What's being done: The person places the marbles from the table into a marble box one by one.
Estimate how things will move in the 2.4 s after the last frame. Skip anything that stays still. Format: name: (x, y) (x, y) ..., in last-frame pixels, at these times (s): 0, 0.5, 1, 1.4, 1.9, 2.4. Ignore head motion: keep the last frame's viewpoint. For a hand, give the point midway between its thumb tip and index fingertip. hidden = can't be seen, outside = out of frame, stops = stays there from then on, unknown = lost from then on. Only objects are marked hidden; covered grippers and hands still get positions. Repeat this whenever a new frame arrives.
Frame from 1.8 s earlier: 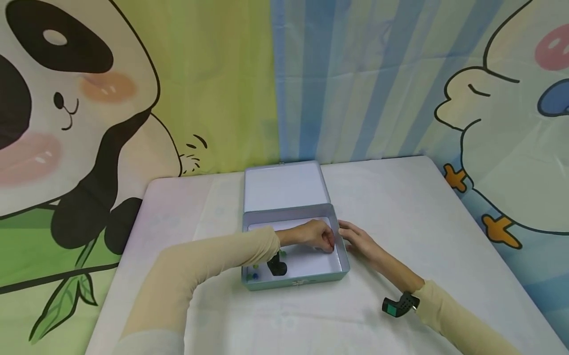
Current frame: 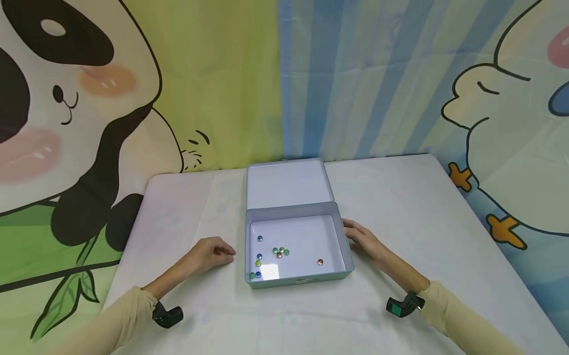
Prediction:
green marble: (230, 249) (232, 244) (233, 239) (263, 235) hidden hidden
left hand: (229, 258) (229, 257) (232, 241) (261, 237) (312, 244) (328, 252)

